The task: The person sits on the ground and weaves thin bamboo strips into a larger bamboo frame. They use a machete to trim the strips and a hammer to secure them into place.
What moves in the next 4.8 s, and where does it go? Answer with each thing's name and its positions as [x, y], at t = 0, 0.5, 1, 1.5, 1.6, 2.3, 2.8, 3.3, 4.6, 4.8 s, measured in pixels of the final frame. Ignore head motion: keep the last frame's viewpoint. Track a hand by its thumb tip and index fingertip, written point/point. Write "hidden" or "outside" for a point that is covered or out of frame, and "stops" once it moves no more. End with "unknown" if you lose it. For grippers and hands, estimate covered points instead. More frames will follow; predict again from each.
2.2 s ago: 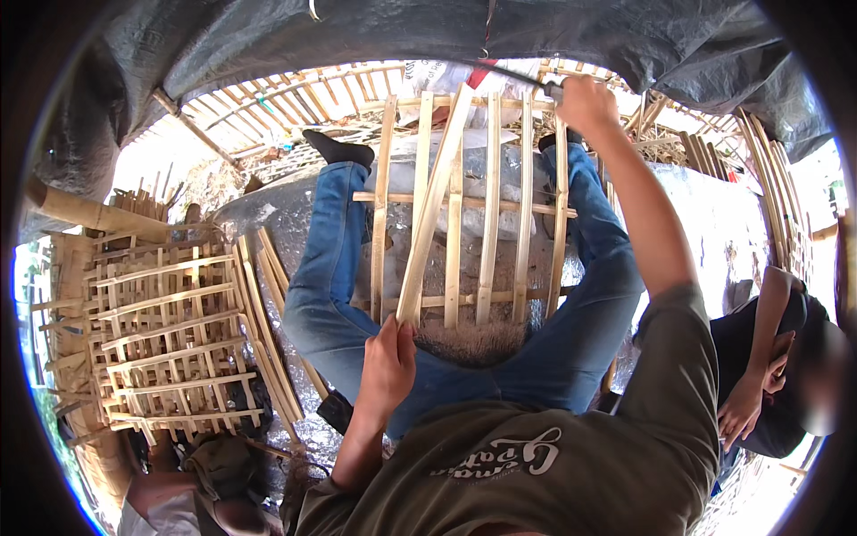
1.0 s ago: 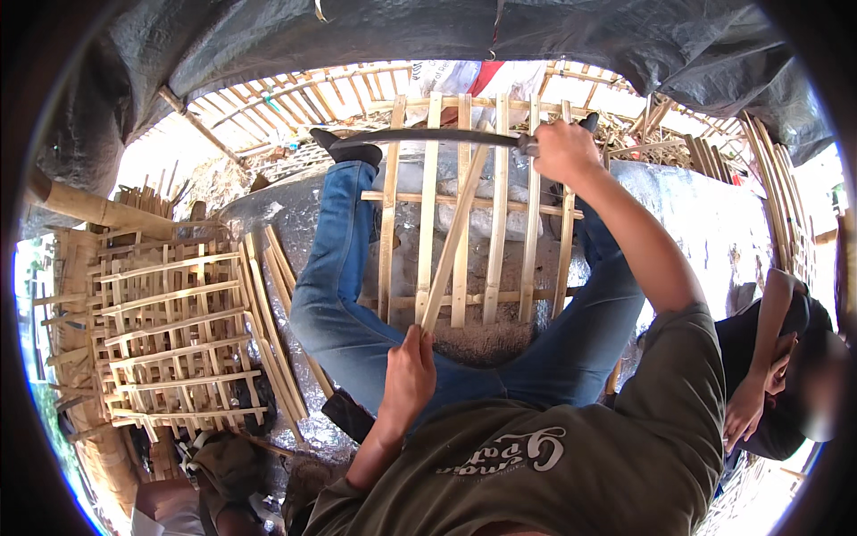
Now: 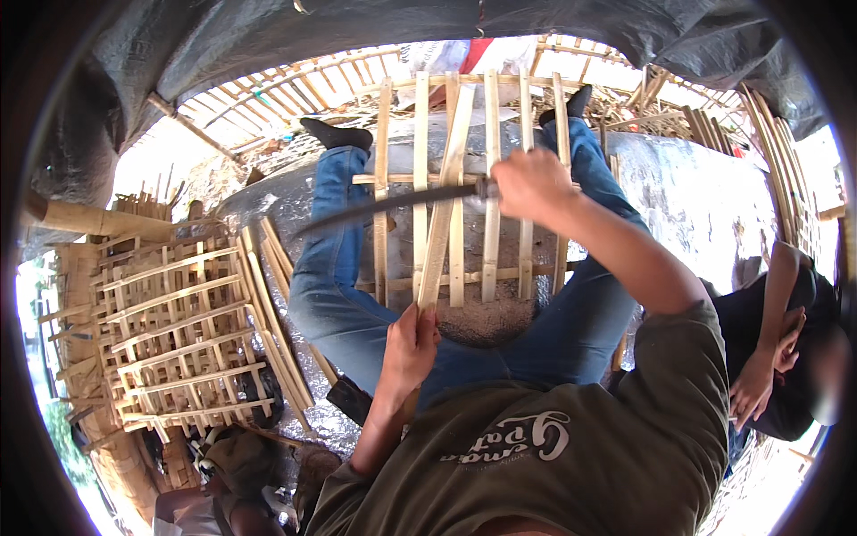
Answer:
machete with long dark blade: [422, 197] [517, 86] [415, 194] [387, 251] [382, 247] [380, 168] [437, 28] [476, 32] [377, 190] [451, 92]
flat bamboo strip: [437, 234] [410, 219] [424, 224] [418, 220] [411, 214] [424, 206] [424, 215] [386, 226] [401, 224] [420, 227]
left hand: [431, 310]/[435, 325] [404, 311]/[414, 326] [423, 279]/[429, 273] [417, 269]/[425, 258] [409, 262]/[417, 254] [418, 278]/[426, 288] [411, 299]/[418, 305] [395, 287]/[400, 292] [408, 298]/[405, 297] [419, 306]/[413, 308]
right hand: [513, 193]/[513, 185] [572, 131]/[582, 127] [514, 226]/[514, 215] [485, 241]/[488, 228] [479, 233]/[481, 219] [499, 164]/[491, 153] [523, 73]/[526, 62] [515, 86]/[526, 85] [489, 173]/[486, 156] [507, 119]/[513, 110]

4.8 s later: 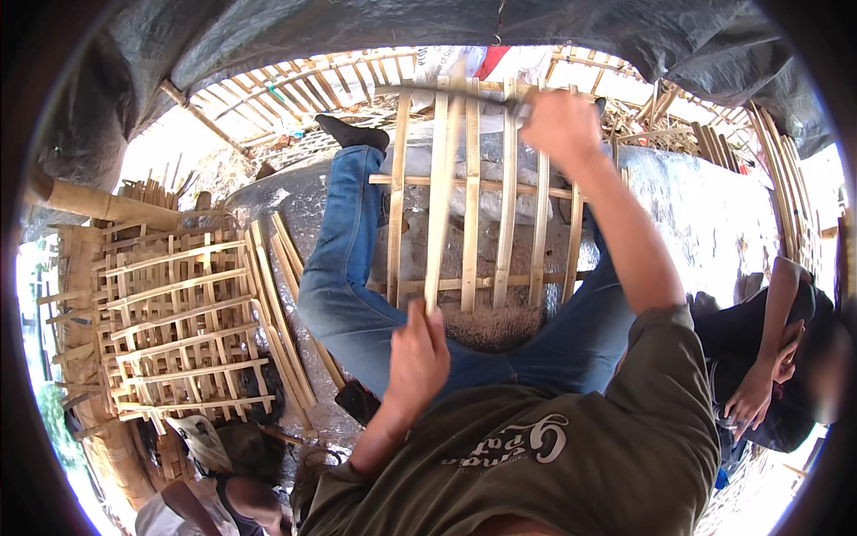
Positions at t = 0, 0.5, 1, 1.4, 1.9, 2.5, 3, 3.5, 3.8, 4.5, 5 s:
machete with long dark blade: [475, 96] [507, 59] [517, 59] [550, 96] [464, 159] [465, 168] [506, 139] [555, 123] [538, 119] [557, 95] [599, 110]
flat bamboo strip: [439, 228] [442, 201] [446, 206] [458, 214] [478, 200] [471, 239] [442, 232] [451, 192] [442, 168] [467, 148] [520, 178]
left hand: [434, 306]/[427, 307] [428, 291]/[431, 298] [424, 296]/[416, 293] [432, 292]/[420, 289] [466, 274]/[458, 283] [451, 319]/[446, 333] [431, 325]/[428, 338] [439, 279]/[444, 289] [452, 221]/[463, 225] [468, 229]/[478, 244] [486, 244]/[490, 259]
right hand: [529, 127]/[535, 118] [543, 122]/[554, 123] [529, 147]/[540, 150] [541, 172]/[547, 183] [535, 206]/[537, 200] [544, 202]/[545, 199] [557, 195]/[560, 192] [543, 185]/[548, 195] [525, 207]/[518, 210] [536, 192]/[531, 192] [558, 177]/[549, 176]

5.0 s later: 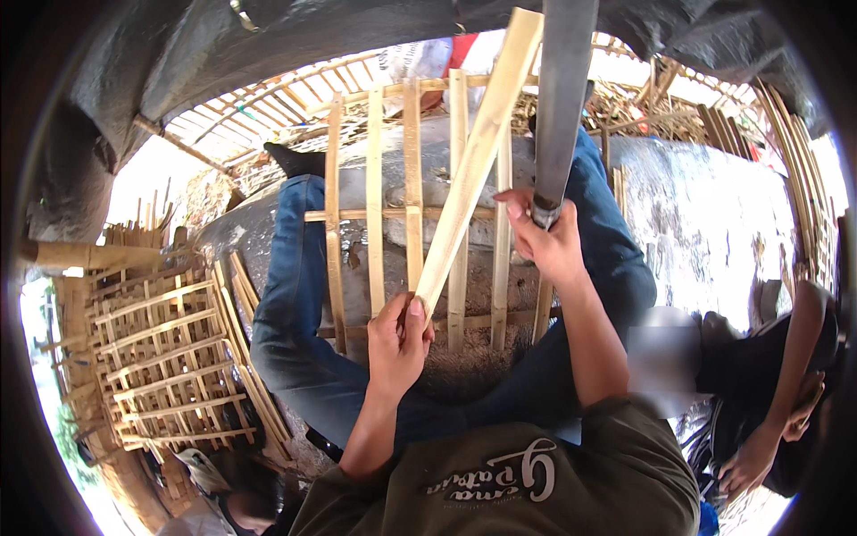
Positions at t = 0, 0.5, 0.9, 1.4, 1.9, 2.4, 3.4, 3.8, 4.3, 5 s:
machete with long dark blade: [560, 100] [629, 136] [628, 143] [616, 138] [616, 91] outside outside outside outside outside
flat bamboo strip: [458, 208] [462, 260] [462, 265] [444, 255] [322, 262] [355, 241] [383, 261] [386, 264] [330, 271] [312, 291]
left hand: [415, 300]/[425, 314] [405, 339]/[407, 346] [406, 344]/[407, 349] [403, 336]/[412, 353] [329, 321]/[349, 334] [344, 326]/[363, 339] [364, 344]/[379, 357] [367, 346]/[382, 359] [338, 336]/[359, 346] [321, 344]/[342, 359]
right hand: [506, 202]/[498, 200] [567, 171]/[545, 169] [551, 182]/[554, 188] [539, 195]/[547, 196] [537, 165]/[543, 160] outside/[491, 1] [398, 69]/[404, 64] [409, 68]/[424, 67] [407, 95]/[429, 88] [615, 11]/[642, 23]

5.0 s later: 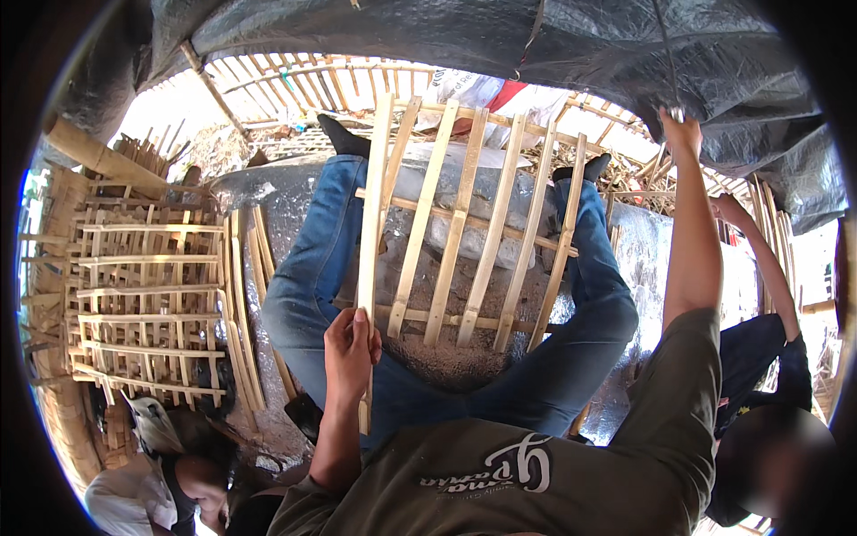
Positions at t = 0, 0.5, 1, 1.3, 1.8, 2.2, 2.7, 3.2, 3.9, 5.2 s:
machete with long dark blade: [668, 60] [680, 163] [660, 261] [646, 296] hidden hidden hidden hidden hidden hidden
flat bamboo strip: [368, 255] [402, 249] [411, 251] [411, 245] [404, 239] [341, 237] [370, 245] [419, 234] [447, 222] [471, 195]
left hand: [362, 305]/[376, 325] [379, 293]/[396, 318] [400, 295]/[407, 310] [397, 292]/[404, 305] [391, 285]/[399, 301] [337, 273]/[359, 281] [359, 275]/[385, 281] [403, 256]/[431, 262] [477, 273]/[490, 268] [396, 177]/[375, 169]
right hand: [659, 108]/[674, 122] [655, 210]/[658, 220] [634, 309]/[636, 324] [622, 341]/[628, 350] [618, 351]/[616, 354] [617, 353]/[617, 355] [632, 330]/[644, 323] [605, 324]/[626, 308] [481, 369]/[475, 350] [500, 298]/[512, 290]

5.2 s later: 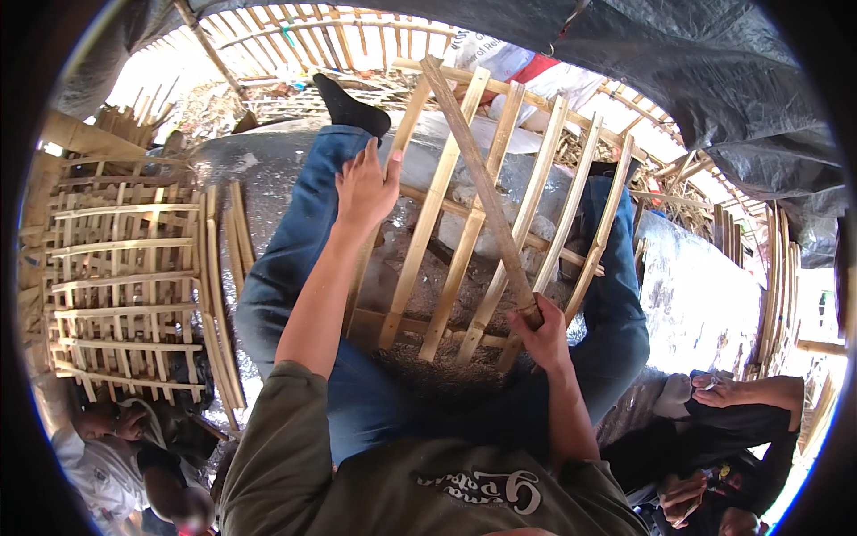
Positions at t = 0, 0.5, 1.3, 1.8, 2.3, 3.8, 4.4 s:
flat bamboo strip: [485, 188] [487, 196] [495, 228] [491, 223] [505, 230] [495, 218] [493, 215]
left hand: [395, 159]/[371, 145] [400, 160]/[382, 155] [399, 154]/[376, 143] [405, 160]/[379, 137] [403, 161]/[379, 140] [438, 170]/[389, 130] [440, 171]/[390, 132]
right hand: [508, 314]/[522, 305] [516, 320]/[532, 301] [570, 301]/[575, 295] [518, 334]/[536, 314] [536, 333]/[539, 312] [524, 320]/[540, 309] [521, 317]/[540, 300]

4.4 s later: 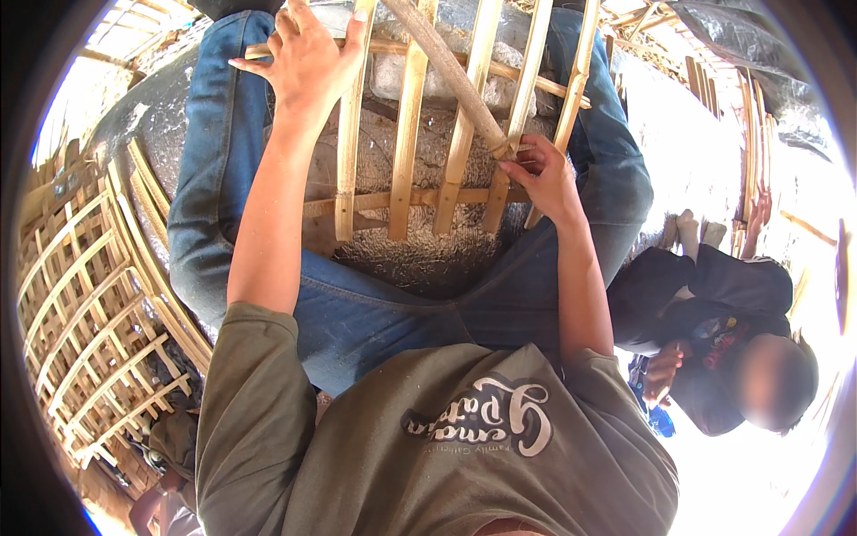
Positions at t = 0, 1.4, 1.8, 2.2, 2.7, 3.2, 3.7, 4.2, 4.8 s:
flat bamboo strip: [439, 56] [455, 79] [456, 74] [459, 73] [436, 44] [432, 41] [430, 42] [432, 45] [441, 38]
left hand: [359, 13]/outside [343, 19]/[286, 1] [342, 15]/outside [344, 12]/outside [352, 21]/outside [354, 22]/outside [332, 26]/outside [323, 4]/outside outside
right hand: [500, 165]/[517, 143] [523, 199]/[533, 187] [522, 195]/[530, 169] [528, 188]/[537, 170] [537, 182]/[546, 167] [544, 174]/[549, 151] [540, 173]/[547, 150] [539, 176]/[545, 153] [554, 165]/[557, 142]

